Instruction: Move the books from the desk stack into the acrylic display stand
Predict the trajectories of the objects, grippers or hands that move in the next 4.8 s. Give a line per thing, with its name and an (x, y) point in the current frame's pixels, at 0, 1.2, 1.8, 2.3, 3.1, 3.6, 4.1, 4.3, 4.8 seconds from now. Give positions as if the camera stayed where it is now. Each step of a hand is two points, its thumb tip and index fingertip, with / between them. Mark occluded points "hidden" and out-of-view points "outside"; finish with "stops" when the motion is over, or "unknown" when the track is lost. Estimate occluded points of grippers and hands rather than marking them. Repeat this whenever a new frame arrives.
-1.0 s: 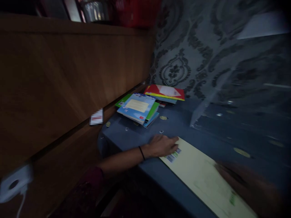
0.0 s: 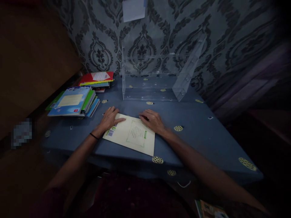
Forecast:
cream and green illustrated paperback book: (131, 133) (131, 133) (131, 132) (131, 131) (136, 113) (134, 127) stops
left hand: (124, 117)/(119, 115) (117, 119)/(120, 114) (132, 146)/(134, 129) (130, 147)/(134, 137) (122, 95)/(119, 110) (117, 115)/(116, 121) (117, 114)/(122, 107) (118, 114)/(122, 107) (120, 112)/(124, 108)
right hand: (141, 115)/(138, 116) (129, 134)/(129, 122) (143, 137)/(142, 123) (144, 154)/(141, 136) (158, 105)/(155, 109) (141, 111)/(146, 115) (119, 123)/(118, 115) (122, 122)/(121, 114) (141, 114)/(137, 110)

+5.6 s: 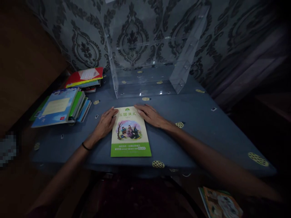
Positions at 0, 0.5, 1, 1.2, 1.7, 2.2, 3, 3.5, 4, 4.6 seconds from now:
cream and green illustrated paperback book: (130, 130) (130, 129) (131, 129) (131, 129) (118, 126) (121, 128) (120, 126) (119, 127) (118, 127) (128, 113)
left hand: (115, 117)/(119, 111) (135, 119)/(143, 113) (140, 156)/(160, 155) (139, 163)/(161, 164) (141, 145)/(156, 130) (117, 111)/(118, 106) (110, 109)/(109, 108) (139, 135)/(136, 121) (121, 144)/(125, 126) (114, 114)/(112, 117)
right hand: (137, 111)/(131, 106) (142, 104)/(135, 99) (140, 106)/(134, 101) (139, 108)/(133, 103) (141, 106)/(135, 102) (136, 112)/(132, 107) (126, 137)/(120, 122) (137, 110)/(129, 104) (132, 121)/(124, 117) (151, 98)/(137, 109)

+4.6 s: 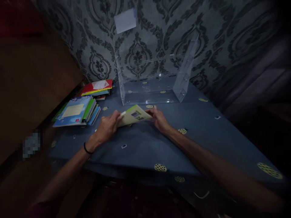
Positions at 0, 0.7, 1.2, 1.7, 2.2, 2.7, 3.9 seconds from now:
cream and green illustrated paperback book: (133, 117) (131, 129) (131, 130) (131, 128) (131, 129) (131, 127) (128, 132)
left hand: (121, 116)/(119, 120) (114, 123)/(113, 120) (129, 121)/(129, 113) (150, 162)/(152, 139) (125, 141)/(129, 129) (117, 123)/(113, 117) (117, 125)/(119, 120)
right hand: (152, 105)/(141, 114) (136, 123)/(137, 124) (137, 115)/(139, 126) (138, 113)/(138, 124) (136, 125)/(137, 125) (137, 121)/(134, 120) (137, 128)/(130, 127)

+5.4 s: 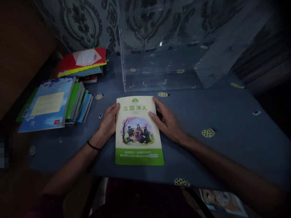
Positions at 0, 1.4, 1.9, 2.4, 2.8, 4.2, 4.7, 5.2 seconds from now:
cream and green illustrated paperback book: (138, 128) (143, 126) (143, 126) (144, 127) (140, 128) (138, 134) (139, 143) (143, 141)
right hand: (149, 113)/(150, 97) (152, 111)/(148, 108) (151, 111)/(148, 108) (155, 112)/(149, 108) (150, 111)/(149, 111) (155, 129)/(141, 118) (156, 140)/(139, 132) (158, 134)/(141, 128)

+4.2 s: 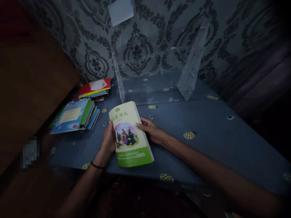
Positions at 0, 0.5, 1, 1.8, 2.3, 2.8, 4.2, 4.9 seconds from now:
cream and green illustrated paperback book: (129, 134) (128, 139) (128, 134) (128, 138) (130, 136) (130, 134) (115, 131) (115, 131)
left hand: (111, 119)/(120, 119) (115, 118)/(131, 119) unknown
right hand: (135, 125)/(130, 121) (134, 131)/(128, 131) (135, 127)/(129, 128) (135, 124)/(126, 131) (137, 120)/(127, 128) (134, 124)/(132, 126) (139, 117)/(135, 120) (139, 118)/(135, 121)

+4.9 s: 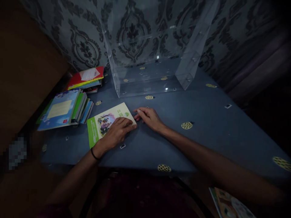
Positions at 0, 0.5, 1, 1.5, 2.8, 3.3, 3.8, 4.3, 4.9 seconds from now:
cream and green illustrated paperback book: (110, 124) (110, 124) (111, 123) (111, 124) (108, 124) (108, 125) (110, 123) (121, 130) (121, 131)
left hand: (128, 128)/(138, 127) (120, 108)/(124, 109) (122, 118)/(131, 116) (124, 128)/(136, 126) (86, 144)/(92, 137) (85, 155)/(92, 147) (103, 128)/(101, 118) (110, 131)/(107, 125) (108, 125)/(107, 121)
right hand: (136, 110)/(131, 113) (135, 111)/(131, 114) (136, 110)/(131, 114) (135, 111)/(130, 114) (130, 118)/(129, 118) (130, 118)/(129, 118) (131, 118)/(129, 119) (134, 116)/(130, 115) (132, 121)/(128, 115)

